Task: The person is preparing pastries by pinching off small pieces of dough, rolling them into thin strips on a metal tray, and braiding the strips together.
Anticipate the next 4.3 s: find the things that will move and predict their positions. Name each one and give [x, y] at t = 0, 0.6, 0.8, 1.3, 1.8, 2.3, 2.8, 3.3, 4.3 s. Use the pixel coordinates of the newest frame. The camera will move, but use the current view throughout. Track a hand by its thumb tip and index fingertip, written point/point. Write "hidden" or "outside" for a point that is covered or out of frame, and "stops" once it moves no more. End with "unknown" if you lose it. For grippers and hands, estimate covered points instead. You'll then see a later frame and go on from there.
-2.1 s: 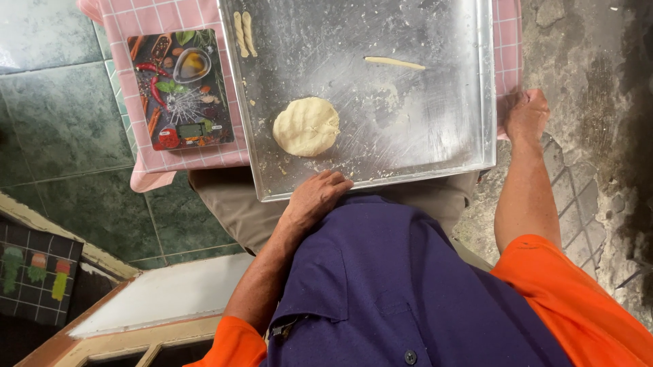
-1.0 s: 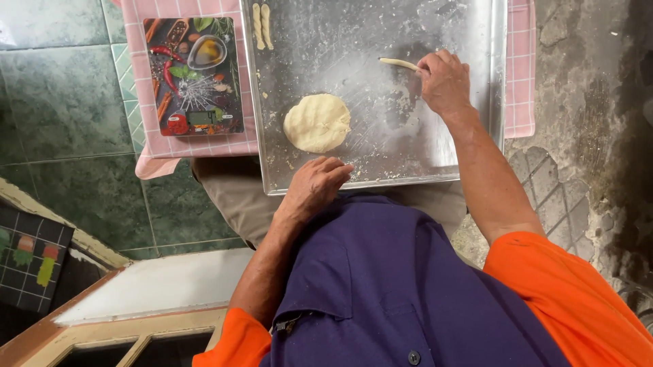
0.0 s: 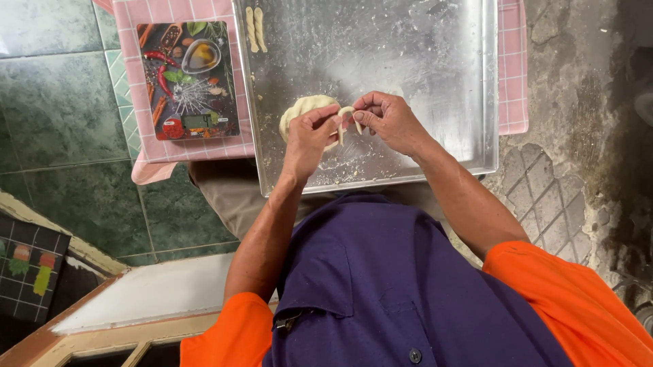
thin dough strip: [346, 109] [343, 108] [343, 110] [342, 111] [338, 116] [341, 126] [342, 130] [333, 131] [332, 132]
left hand: [340, 118]/[337, 106] [340, 116]/[337, 102] [343, 116]/[338, 103] [335, 125]/[329, 103] [343, 131]/[331, 106] [337, 140]/[335, 111] [340, 137]/[338, 125] [334, 138]/[321, 112] [332, 137]/[326, 123]
right hand: [352, 113]/[353, 112] [342, 117]/[345, 113] [342, 115]/[346, 111] [344, 115]/[348, 105] [337, 124]/[345, 112] [349, 123]/[345, 119] [347, 130]/[347, 127] [342, 125]/[341, 122] [342, 131]/[342, 126]

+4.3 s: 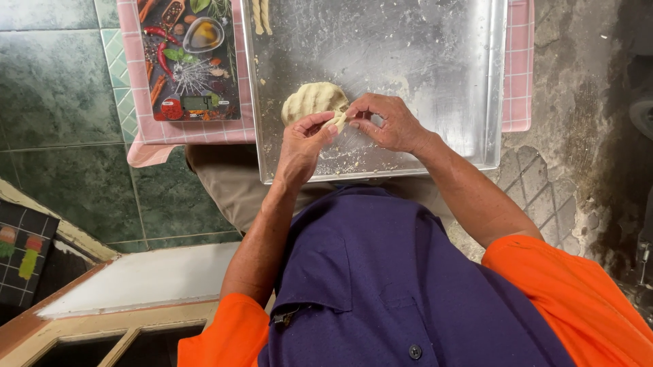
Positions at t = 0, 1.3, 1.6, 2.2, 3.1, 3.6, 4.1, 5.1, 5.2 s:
thin dough strip: [339, 120] [330, 108] [322, 104] [303, 50] [276, 7] [275, 10] [273, 8] stops
left hand: [338, 126]/[331, 112] [319, 118]/[317, 111] [307, 115]/[309, 105] [301, 75]/[300, 67] [274, 45]/[284, 48] [276, 51]/[286, 51] [280, 39]/[283, 46] [278, 59]/[280, 51] [284, 55]/[280, 54]
right hand: [349, 120]/[348, 115] [341, 97]/[338, 94] [340, 96]/[334, 91] [308, 33]/[308, 37] outside outside outside outside outside

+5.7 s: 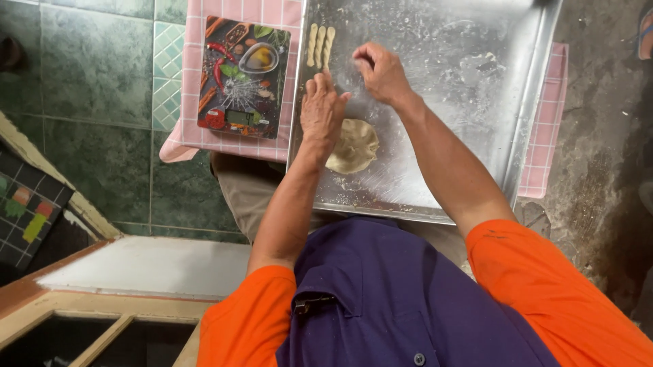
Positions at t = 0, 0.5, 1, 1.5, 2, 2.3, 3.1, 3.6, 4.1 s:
left hand: [350, 96]/[324, 68] [345, 95]/[326, 72] [357, 89]/[325, 68] [357, 89]/[327, 70] [356, 92]/[329, 76] [344, 106]/[335, 109] [437, 259]/[466, 237] [369, 164]/[375, 151] [376, 176]/[375, 154]
right hand: [358, 59]/[354, 62] [379, 109]/[377, 107] [378, 108]/[378, 107] [377, 112]/[377, 109] [379, 114]/[378, 112] [380, 118]/[380, 117] [369, 150]/[369, 146] [374, 158]/[375, 155] [383, 173]/[377, 163]

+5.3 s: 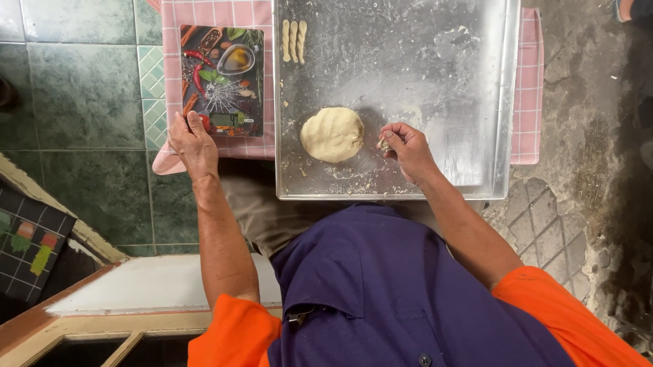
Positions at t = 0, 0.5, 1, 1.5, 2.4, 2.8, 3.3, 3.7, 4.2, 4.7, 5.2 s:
small dough piece: [385, 144] [375, 140] [358, 149] [354, 147] [225, 84] [222, 86] [222, 86] [222, 86] [222, 85] [336, 141] [310, 134]
left hand: [193, 115]/[178, 112] [314, 144]/[311, 132] [358, 143]/[353, 139] [358, 149]/[353, 143] [218, 84]/[218, 83] [181, 93]/[170, 80] [178, 100]/[171, 88] [189, 89]/[183, 80] [233, 92]/[211, 77] [342, 146]/[345, 135] [316, 135]/[317, 128]
right hand: [385, 130]/[382, 132] [372, 140]/[374, 128] [360, 154]/[361, 143] [360, 142]/[356, 141] [380, 134]/[375, 138] [396, 127]/[392, 130] [392, 126]/[390, 130] [391, 125]/[389, 129] [392, 123]/[389, 127] [345, 141]/[342, 132] [348, 141]/[351, 132]

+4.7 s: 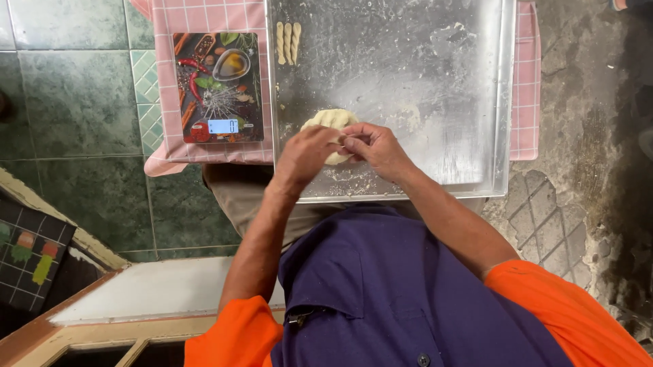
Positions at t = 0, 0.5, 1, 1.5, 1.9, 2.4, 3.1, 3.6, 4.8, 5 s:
small dough piece: [335, 142] [308, 136] [222, 92] [222, 92] [222, 92] [222, 92] [311, 135] [371, 149] [398, 135] [398, 131]
left hand: [341, 146]/[343, 136] [315, 136]/[315, 129] [211, 82]/[202, 70] [169, 100]/[165, 78] [179, 95]/[182, 77] [191, 87]/[196, 78] [311, 131]/[314, 132] [383, 165]/[365, 145] [325, 76]/[295, 60] [327, 78]/[298, 62]
right hand: [344, 142]/[341, 133] [347, 141]/[350, 132] [371, 124]/[369, 115] [389, 123]/[393, 111] [389, 124]/[393, 111] [389, 124]/[393, 111] [352, 143]/[350, 128] [379, 137]/[379, 138] [394, 136]/[391, 130] [395, 132]/[390, 126]

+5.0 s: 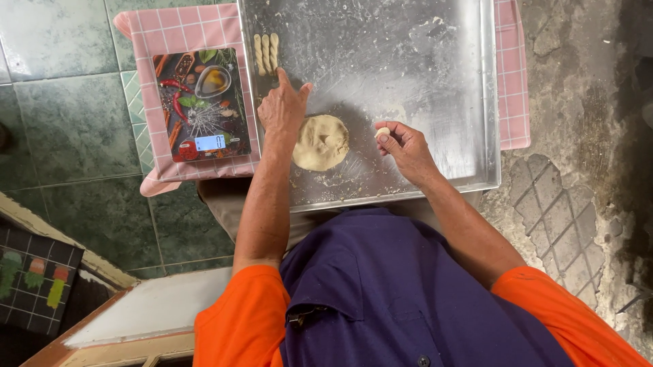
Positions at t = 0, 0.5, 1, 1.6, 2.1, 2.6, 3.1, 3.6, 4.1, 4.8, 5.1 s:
small dough piece: [383, 134] [382, 130] [383, 122] [368, 139] [368, 139] [377, 150] [375, 141] [367, 149] [360, 148] [366, 142] [366, 145]
left hand: [310, 85]/[280, 72] [306, 87]/[274, 67] [320, 104]/[310, 87] [373, 145]/[369, 141] [372, 140]/[371, 135] [379, 156]/[383, 150] [374, 146]/[374, 134] [366, 151]/[366, 143] [359, 148]/[361, 141] [368, 142]/[366, 145] [363, 143]/[365, 149]
right hand: [380, 134]/[375, 128] [379, 133]/[375, 122] [389, 121]/[384, 122] [369, 136]/[366, 134] [373, 138]/[371, 140] [378, 143]/[385, 127] [377, 141]/[378, 131] [368, 144]/[367, 144] [361, 153]/[362, 147] [375, 135]/[366, 141] [365, 153]/[370, 152]

